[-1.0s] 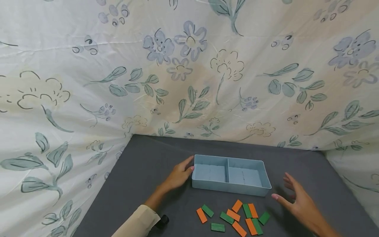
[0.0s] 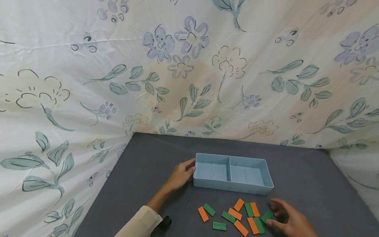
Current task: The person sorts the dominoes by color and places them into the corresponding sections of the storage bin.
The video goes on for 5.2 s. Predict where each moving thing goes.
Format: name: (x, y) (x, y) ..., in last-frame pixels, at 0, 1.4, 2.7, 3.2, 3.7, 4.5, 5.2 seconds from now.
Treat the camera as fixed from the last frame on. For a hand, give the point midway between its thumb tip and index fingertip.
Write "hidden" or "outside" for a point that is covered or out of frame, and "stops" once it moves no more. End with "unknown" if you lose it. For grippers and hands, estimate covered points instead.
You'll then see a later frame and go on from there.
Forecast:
green domino: (266, 216) (267, 212) (253, 191) (240, 184) (229, 178) (215, 171) (207, 165)
right hand: (269, 211) (266, 212) (254, 192) (241, 186) (231, 180) (216, 172) (209, 165)

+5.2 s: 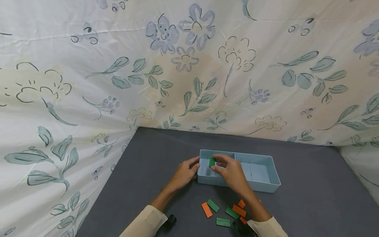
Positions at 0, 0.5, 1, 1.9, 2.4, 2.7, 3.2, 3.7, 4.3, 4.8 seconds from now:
green domino: (212, 162) (210, 161) (209, 161) (206, 163) (204, 163) stops
right hand: (213, 162) (211, 161) (209, 161) (207, 162) (205, 162) (206, 162) (210, 162) (216, 163) (228, 167) (239, 173)

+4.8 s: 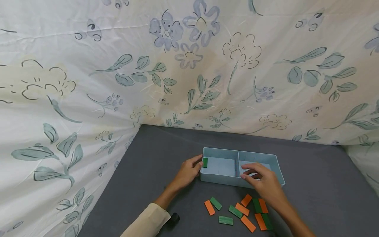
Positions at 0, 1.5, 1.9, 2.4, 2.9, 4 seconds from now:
right hand: (243, 172) (265, 205) (267, 208) (269, 214) (270, 221) (265, 222)

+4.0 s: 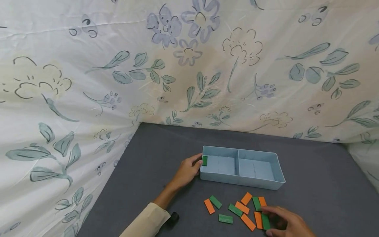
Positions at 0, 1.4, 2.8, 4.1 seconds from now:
green domino: (266, 222) (245, 190) (221, 165) (214, 159)
right hand: (265, 221) (245, 190) (221, 165) (215, 157)

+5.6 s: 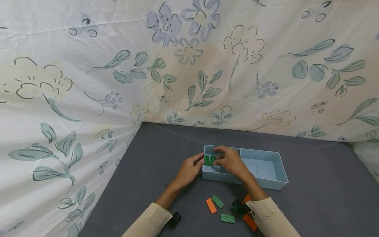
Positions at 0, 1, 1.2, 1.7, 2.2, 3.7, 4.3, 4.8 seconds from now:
right hand: (215, 157) (225, 162) (229, 164) (239, 167) (250, 176) (260, 202) (258, 204) (257, 203)

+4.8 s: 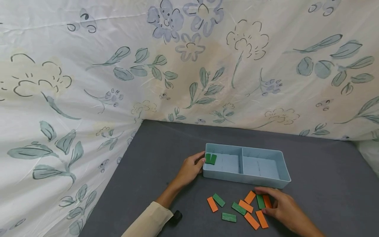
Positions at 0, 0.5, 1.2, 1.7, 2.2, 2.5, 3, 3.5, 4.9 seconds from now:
green domino: (261, 201) (262, 199) (256, 190) (250, 181) (242, 173) (238, 169) (228, 165) (222, 160) (220, 158)
right hand: (259, 203) (260, 199) (257, 188) (251, 181) (244, 173) (238, 169) (229, 164) (223, 158) (220, 155)

